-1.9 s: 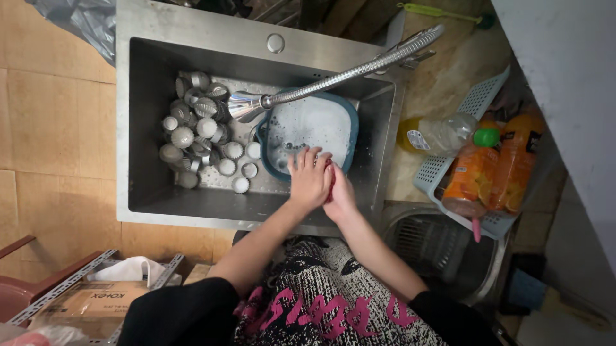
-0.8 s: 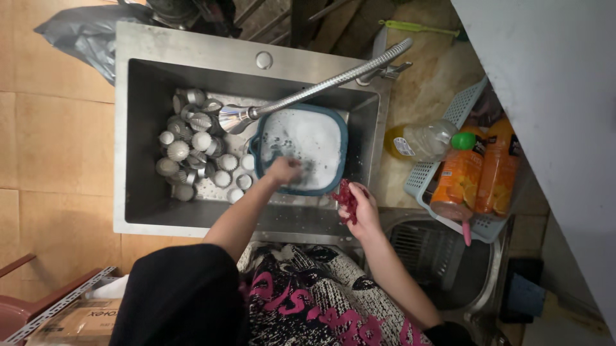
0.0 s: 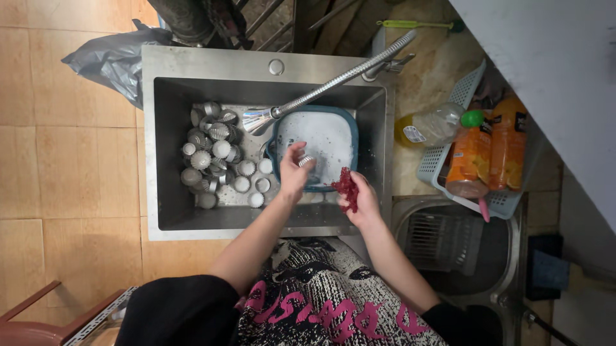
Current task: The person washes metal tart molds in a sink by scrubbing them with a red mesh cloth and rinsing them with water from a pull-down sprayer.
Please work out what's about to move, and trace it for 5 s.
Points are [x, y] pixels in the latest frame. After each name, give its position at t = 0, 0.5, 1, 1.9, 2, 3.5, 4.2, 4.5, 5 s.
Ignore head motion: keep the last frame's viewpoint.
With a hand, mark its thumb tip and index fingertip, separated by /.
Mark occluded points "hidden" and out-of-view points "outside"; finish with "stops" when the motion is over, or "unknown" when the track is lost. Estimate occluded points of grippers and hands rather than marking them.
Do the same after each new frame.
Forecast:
red mesh cloth: [346, 188] [332, 185] [333, 185] [320, 171] [302, 173] [283, 177] [280, 171] [280, 177] [314, 182]
fluted metal tart mold: [306, 163] [314, 173] [322, 184] [294, 170] hidden [269, 169] [234, 178] hidden hidden
left hand: [314, 164]/[305, 146] [327, 154]/[330, 153] [321, 161]/[321, 155] [282, 159]/[294, 156] [283, 158]/[299, 158] [264, 175]/[260, 181] [239, 170]/[240, 175] [272, 169]/[294, 167] [336, 174]/[331, 168]
right hand: [354, 173]/[350, 174] [321, 184]/[326, 169] [326, 178]/[327, 175] [325, 167]/[325, 158] [298, 171]/[299, 163] [275, 166]/[274, 167] [278, 166]/[277, 163] [288, 165]/[291, 159] [336, 165]/[328, 159]

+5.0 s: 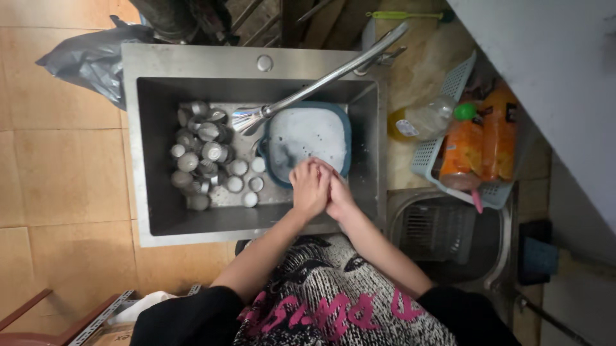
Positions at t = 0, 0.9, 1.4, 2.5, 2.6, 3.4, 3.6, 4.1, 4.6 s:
red mesh cloth: [303, 185] [361, 190] [348, 187] [309, 178] [298, 178] [248, 164] [259, 167] [284, 174] [278, 168]
fluted metal tart mold: hidden [306, 169] [302, 156] [290, 177] [286, 176] hidden hidden hidden [272, 174]
left hand: [325, 175]/[320, 169] [312, 172]/[303, 171] [305, 156]/[306, 154] [288, 172]/[285, 165] [279, 168]/[282, 163] [236, 157]/[251, 146] [246, 161]/[256, 151] [262, 178]/[261, 153] [276, 175]/[272, 187]
right hand: [325, 167]/[316, 160] [361, 178]/[355, 173] [350, 173]/[344, 168] [311, 169]/[315, 165] [299, 171]/[301, 166] [251, 178]/[252, 168] [252, 175]/[256, 178] [272, 177]/[273, 168] [275, 170]/[271, 173]

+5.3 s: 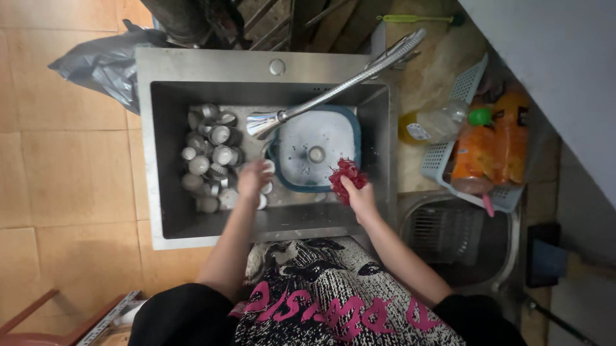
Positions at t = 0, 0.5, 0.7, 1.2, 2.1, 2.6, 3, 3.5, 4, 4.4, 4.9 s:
red mesh cloth: [346, 180] [380, 185] [376, 185] [305, 170] [269, 188] [285, 168] [265, 181] [317, 190] [352, 184] [367, 185] [378, 198]
fluted metal tart mold: [316, 154] [321, 157] [328, 163] [287, 190] [255, 190] [237, 189] [210, 174] hidden hidden hidden hidden
left hand: [256, 158]/[264, 157] [322, 162]/[316, 160] [320, 166]/[321, 160] [290, 165]/[300, 158] [252, 170]/[263, 173] [268, 173]/[265, 182] [233, 162]/[246, 169] [309, 185]/[317, 180] [347, 177]/[347, 175] [323, 146]/[310, 129] [346, 171]/[336, 160]
right hand: [342, 177]/[338, 173] [377, 184]/[373, 181] [372, 182]/[367, 179] [306, 171]/[311, 158] [273, 180]/[272, 178] [272, 167]/[276, 161] [256, 186]/[259, 180] [331, 170]/[343, 159] [356, 161]/[332, 160] [369, 171]/[363, 171] [381, 185]/[375, 183]

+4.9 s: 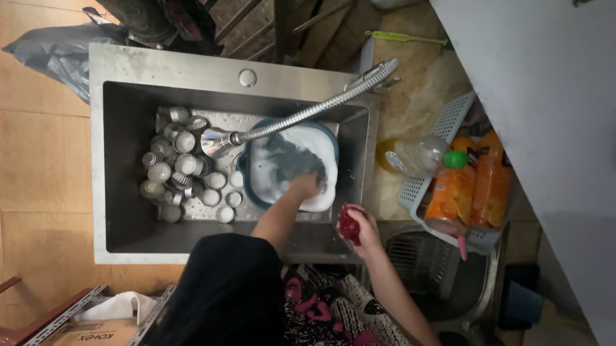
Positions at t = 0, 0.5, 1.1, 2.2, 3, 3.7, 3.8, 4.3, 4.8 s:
red mesh cloth: [348, 224] [337, 222] [334, 217] hidden [258, 183] [241, 193] [256, 192] [295, 200] [299, 201]
dish soap bottle with green cap: [414, 157] [414, 157] [414, 157] [414, 157] [414, 157] [414, 157] [414, 157] [414, 157] [427, 147]
fluted metal tart mold: hidden [290, 182] [286, 169] [238, 170] [228, 190] [213, 154] [201, 146] hidden hidden
left hand: [324, 186]/[316, 172] [295, 186]/[287, 173] [285, 167]/[285, 161] [224, 168]/[241, 169] [227, 188]/[226, 185] [206, 154]/[223, 172] [196, 156]/[215, 163] [293, 186]/[302, 179] [294, 184]/[301, 181]
right hand: [352, 211]/[347, 207] [340, 206]/[334, 203] [337, 201]/[332, 199] [227, 197]/[234, 185] [243, 182]/[246, 176] [232, 199]/[234, 192] [241, 200]/[247, 190] [350, 195]/[387, 177] [420, 148]/[439, 140]

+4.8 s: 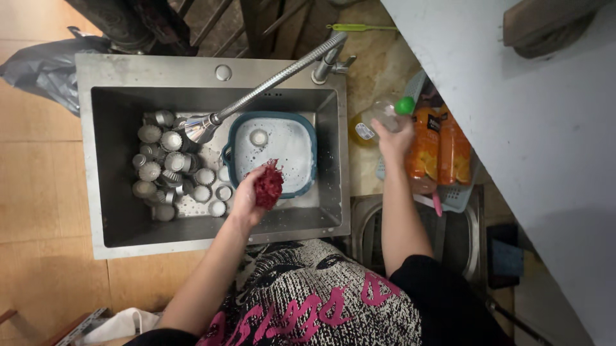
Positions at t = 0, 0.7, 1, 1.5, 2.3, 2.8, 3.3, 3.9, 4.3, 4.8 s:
red mesh cloth: [269, 185] [256, 192] [227, 202] [208, 192] [234, 190] [232, 186] [240, 188] [234, 192] [238, 190] [258, 173]
dish soap bottle with green cap: [381, 119] [297, 215] [281, 209] [292, 218] [309, 224] [374, 167] [381, 136] [379, 128] [366, 128] [366, 128]
left hand: [261, 170]/[268, 167] [283, 175]/[271, 165] [247, 173]/[244, 172] [221, 163]/[224, 155] [226, 168]/[233, 175] [220, 164]/[224, 169] [228, 166]/[234, 172] [223, 172]/[230, 177] [229, 171]/[241, 176] [243, 163]/[256, 160]
right hand: [374, 121]/[390, 110] [294, 183]/[287, 166] [274, 204]/[264, 181] [277, 219]/[261, 192] [282, 214]/[274, 205] [380, 165]/[382, 136] [378, 147]/[407, 136] [413, 107]/[413, 100] [376, 118]/[385, 100] [265, 167]/[257, 171]

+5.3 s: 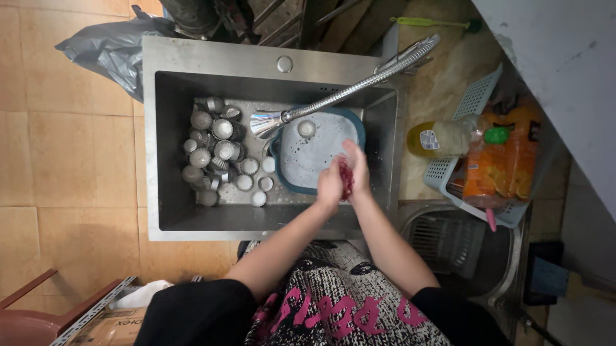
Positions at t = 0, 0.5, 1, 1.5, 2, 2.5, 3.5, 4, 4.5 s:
red mesh cloth: [345, 178] [379, 190] [385, 195] [350, 184] [333, 186] [323, 180] [301, 168] [292, 180] [368, 194]
fluted metal tart mold: [306, 128] [314, 136] [322, 143] [307, 154] [295, 163] [296, 164] [298, 165] [277, 152] hidden
left hand: [335, 161]/[347, 172] [309, 125]/[305, 133] [324, 144]/[321, 133] [305, 146]/[303, 139] [292, 153]/[289, 142] [290, 148]/[300, 143] [283, 161]/[285, 142] [269, 161]/[273, 169] [329, 171]/[327, 157]
right hand: [354, 148]/[344, 140] [386, 168]/[378, 178] [392, 174]/[385, 181] [357, 162]/[347, 168] [348, 167]/[332, 167] [297, 164]/[296, 157] [296, 159]/[295, 151] [285, 178]/[287, 171] [381, 178]/[376, 180]

